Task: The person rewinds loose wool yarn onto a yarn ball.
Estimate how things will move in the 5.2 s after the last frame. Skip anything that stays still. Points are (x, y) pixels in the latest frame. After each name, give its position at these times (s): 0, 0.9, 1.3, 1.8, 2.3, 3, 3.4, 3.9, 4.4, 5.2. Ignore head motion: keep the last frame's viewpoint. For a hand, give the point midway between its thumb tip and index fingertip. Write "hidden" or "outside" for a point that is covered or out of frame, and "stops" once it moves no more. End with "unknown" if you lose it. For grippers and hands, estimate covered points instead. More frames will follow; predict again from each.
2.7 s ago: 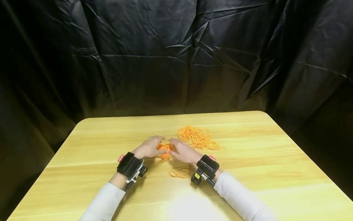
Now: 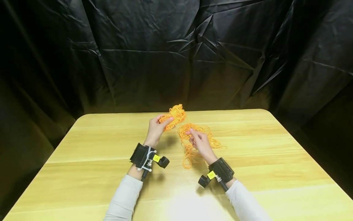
orange yarn ball: (173, 117) (183, 142) (177, 129) (177, 126) (183, 138) (177, 131) (172, 121) (181, 135) (182, 141) (176, 126)
left hand: (168, 118) (179, 139) (174, 127) (173, 122) (178, 135) (172, 128) (164, 118) (175, 130) (178, 138) (169, 123)
right hand: (184, 132) (182, 130) (174, 134) (174, 146) (181, 133) (181, 134) (179, 145) (186, 138) (182, 130) (174, 152)

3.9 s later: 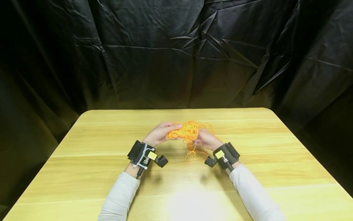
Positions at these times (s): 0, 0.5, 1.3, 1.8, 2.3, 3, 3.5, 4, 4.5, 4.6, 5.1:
orange yarn ball: (184, 133) (184, 138) (178, 123) (182, 129) (184, 138) (178, 124) (177, 120) (182, 133) (182, 139) (182, 138) (179, 127)
left hand: (178, 128) (180, 135) (172, 120) (176, 125) (180, 134) (172, 121) (171, 117) (178, 129) (180, 135) (179, 133) (175, 123)
right hand: (188, 135) (185, 127) (176, 149) (182, 142) (185, 125) (176, 136) (174, 147) (184, 135) (183, 126) (182, 127) (174, 139)

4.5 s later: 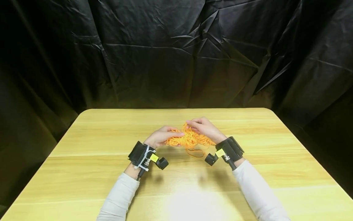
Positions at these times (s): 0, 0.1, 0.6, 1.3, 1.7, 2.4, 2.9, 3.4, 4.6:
orange yarn ball: (182, 139) (182, 138) (179, 127) (181, 130) (183, 139) (180, 129) (180, 128) (184, 139) (179, 129)
left hand: (180, 136) (179, 133) (175, 123) (176, 128) (180, 135) (174, 125) (175, 125) (180, 136) (173, 124)
right hand: (183, 126) (182, 127) (174, 139) (183, 143) (185, 125) (173, 141) (177, 147) (186, 134) (174, 152)

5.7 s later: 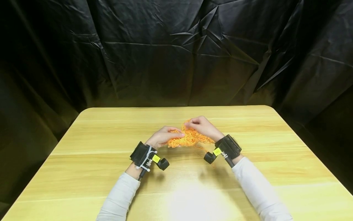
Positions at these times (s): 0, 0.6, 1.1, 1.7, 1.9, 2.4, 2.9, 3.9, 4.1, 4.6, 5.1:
orange yarn ball: (183, 139) (180, 128) (180, 130) (182, 138) (184, 140) (179, 130) (177, 125) (181, 135) (181, 137) (180, 138) (177, 135)
left hand: (180, 136) (174, 124) (176, 126) (179, 133) (180, 135) (174, 125) (172, 120) (177, 129) (178, 131) (176, 135) (176, 130)
right hand: (182, 127) (174, 145) (177, 145) (185, 131) (184, 128) (178, 129) (173, 146) (184, 136) (183, 132) (181, 124) (177, 127)

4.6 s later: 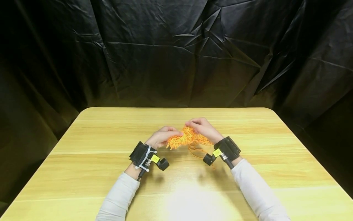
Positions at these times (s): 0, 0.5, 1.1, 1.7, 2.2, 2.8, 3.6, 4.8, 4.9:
orange yarn ball: (181, 139) (178, 136) (179, 135) (178, 134) (179, 133) (182, 128) (174, 126) (181, 126) (181, 125)
left hand: (177, 136) (177, 131) (178, 130) (176, 129) (176, 129) (177, 125) (172, 123) (177, 122) (176, 121)
right hand: (182, 125) (178, 128) (178, 131) (181, 133) (184, 133) (176, 140) (179, 139) (183, 129) (182, 133)

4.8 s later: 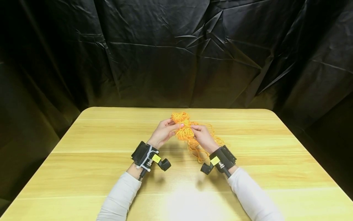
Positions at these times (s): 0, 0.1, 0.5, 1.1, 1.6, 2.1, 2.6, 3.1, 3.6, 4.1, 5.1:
orange yarn ball: (183, 126) (182, 125) (178, 123) (180, 127) (184, 137) (185, 131) (181, 126) (179, 125) (183, 133) (187, 136) (180, 124)
left hand: (179, 123) (178, 121) (174, 119) (176, 124) (181, 133) (179, 127) (176, 122) (175, 122) (179, 128) (182, 133) (174, 120)
right hand: (184, 129) (183, 133) (177, 143) (184, 131) (188, 112) (188, 129) (179, 143) (176, 147) (184, 124) (188, 117) (176, 145)

